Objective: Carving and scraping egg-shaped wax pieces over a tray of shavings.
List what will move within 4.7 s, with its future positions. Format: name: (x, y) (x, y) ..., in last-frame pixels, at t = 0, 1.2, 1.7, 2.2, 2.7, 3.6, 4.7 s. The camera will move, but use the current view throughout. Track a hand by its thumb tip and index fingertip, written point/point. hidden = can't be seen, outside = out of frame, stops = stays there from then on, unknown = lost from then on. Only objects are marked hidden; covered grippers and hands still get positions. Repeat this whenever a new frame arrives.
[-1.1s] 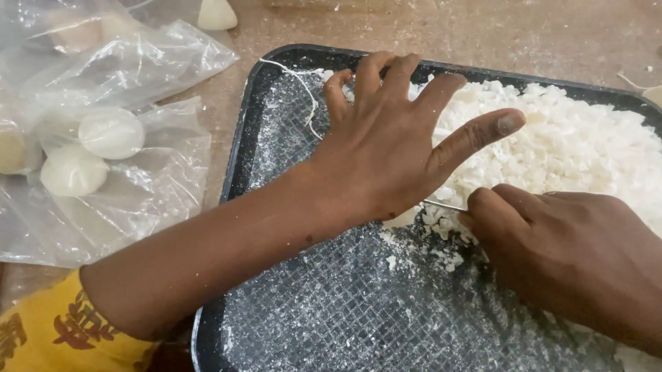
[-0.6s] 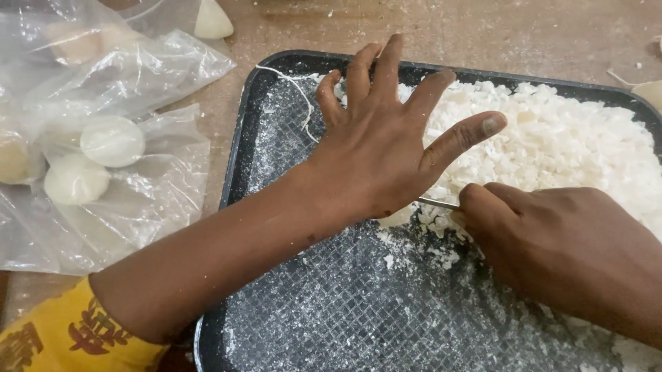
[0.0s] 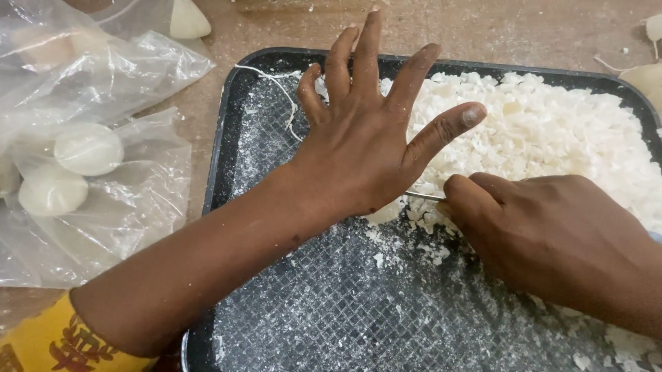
blue-handled knife: (437, 198) (437, 201) (441, 197) (428, 201) (479, 178) (548, 194) (515, 223)
left hand: (465, 128)/(432, 53) (459, 121)/(439, 47) (462, 119)/(434, 46) (462, 122)/(431, 49) (472, 129)/(460, 84) (419, 214)/(434, 145) (425, 187)/(447, 161)
right hand: (472, 225)/(486, 218) (462, 231)/(467, 210) (471, 230)/(479, 215) (480, 225)/(473, 212) (484, 205)/(464, 178) (567, 217)/(568, 195) (544, 238)/(535, 228)

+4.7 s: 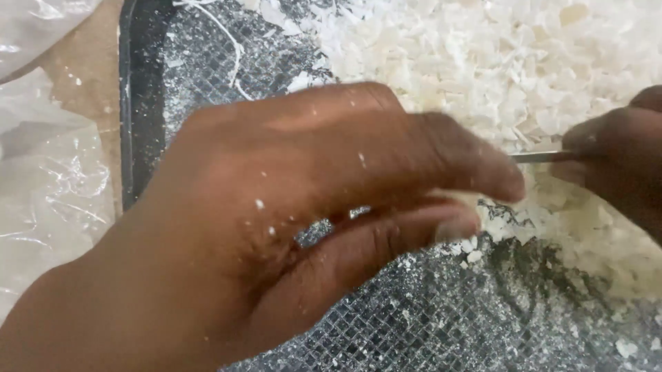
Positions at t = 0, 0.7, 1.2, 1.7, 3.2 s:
blue-handled knife: (543, 157) (518, 190) (492, 225) (504, 238) (488, 229)
white wax shell piece: hidden (488, 226) (503, 238) (527, 221) (436, 221)
left hand: (465, 246)/(500, 185) (510, 260)/(516, 215) (499, 283)/(542, 257) (532, 248)/(582, 210) (426, 253)/(454, 221)

